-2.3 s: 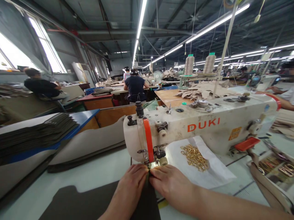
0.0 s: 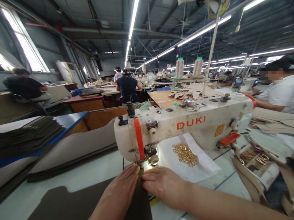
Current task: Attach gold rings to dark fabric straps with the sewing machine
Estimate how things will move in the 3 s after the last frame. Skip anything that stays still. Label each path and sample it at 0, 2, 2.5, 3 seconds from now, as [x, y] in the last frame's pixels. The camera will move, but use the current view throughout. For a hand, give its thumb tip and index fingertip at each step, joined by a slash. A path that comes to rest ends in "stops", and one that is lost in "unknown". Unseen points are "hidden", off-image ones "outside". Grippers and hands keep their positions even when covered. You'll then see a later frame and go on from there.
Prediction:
dark fabric panel: [92, 205] [68, 147] stops
left hand: [131, 181]/[141, 173] [97, 141]/[95, 133] unknown

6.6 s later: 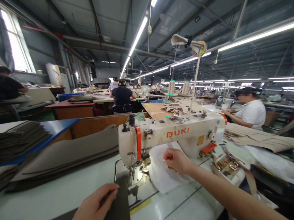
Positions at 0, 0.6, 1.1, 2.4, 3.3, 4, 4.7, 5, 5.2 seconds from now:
dark fabric panel: [99, 214] [95, 217] outside outside stops
small gold ring: [164, 161] [158, 168] [143, 192] [127, 196] [124, 194] [120, 212] [123, 202] stops
short dark fabric strap: hidden hidden hidden [119, 198] [119, 199] [119, 214] [124, 199] stops
left hand: [113, 195]/[118, 192] [116, 196]/[121, 196] [118, 201]/[123, 204] [120, 198]/[122, 203] [122, 193]/[122, 196] outside/[119, 214] [122, 208]/[125, 198] [122, 206]/[124, 210] [121, 204]/[124, 208]
right hand: [166, 162]/[165, 162] [159, 169]/[162, 165] [143, 197]/[145, 191] [126, 199]/[127, 195] [123, 195]/[126, 196] outside/[125, 211] [128, 206]/[129, 207] [128, 205]/[128, 209] [128, 202]/[128, 201]

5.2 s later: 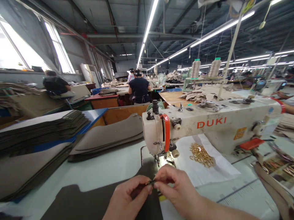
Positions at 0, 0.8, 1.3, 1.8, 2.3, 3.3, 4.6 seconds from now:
dark fabric panel: [102, 205] [102, 205] [102, 207] [101, 219] outside [104, 211] [99, 219]
left hand: [150, 187]/[153, 191] [150, 187]/[152, 191] [144, 181]/[147, 171] [143, 195]/[148, 183] [149, 185]/[154, 191] [149, 184]/[156, 190] [147, 185]/[157, 190]
right hand: [157, 187]/[156, 186] [154, 189]/[154, 188] [158, 187]/[158, 188] [152, 185]/[154, 188] [152, 182]/[155, 187] [158, 211]/[159, 209] [158, 203]/[156, 200]

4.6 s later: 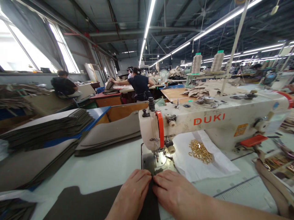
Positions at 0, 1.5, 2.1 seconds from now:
dark fabric panel: [102, 207] [120, 181] [119, 184]
left hand: [145, 179]/[154, 183] [154, 156]/[159, 159] [150, 166]/[157, 160]
right hand: [156, 195]/[153, 192] [162, 171]/[161, 170] [162, 178]/[162, 176]

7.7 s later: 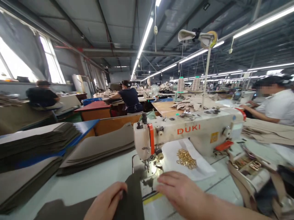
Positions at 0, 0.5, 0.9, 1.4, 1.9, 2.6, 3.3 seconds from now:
small gold ring: hidden hidden [183, 160] [147, 185] [145, 185] [143, 182] [142, 185]
right hand: [164, 193]/[155, 190] [179, 162]/[177, 165] [184, 162]/[176, 162] [153, 190]/[146, 186] [144, 186]/[144, 184] [143, 186]/[143, 181] [137, 189]/[142, 188]

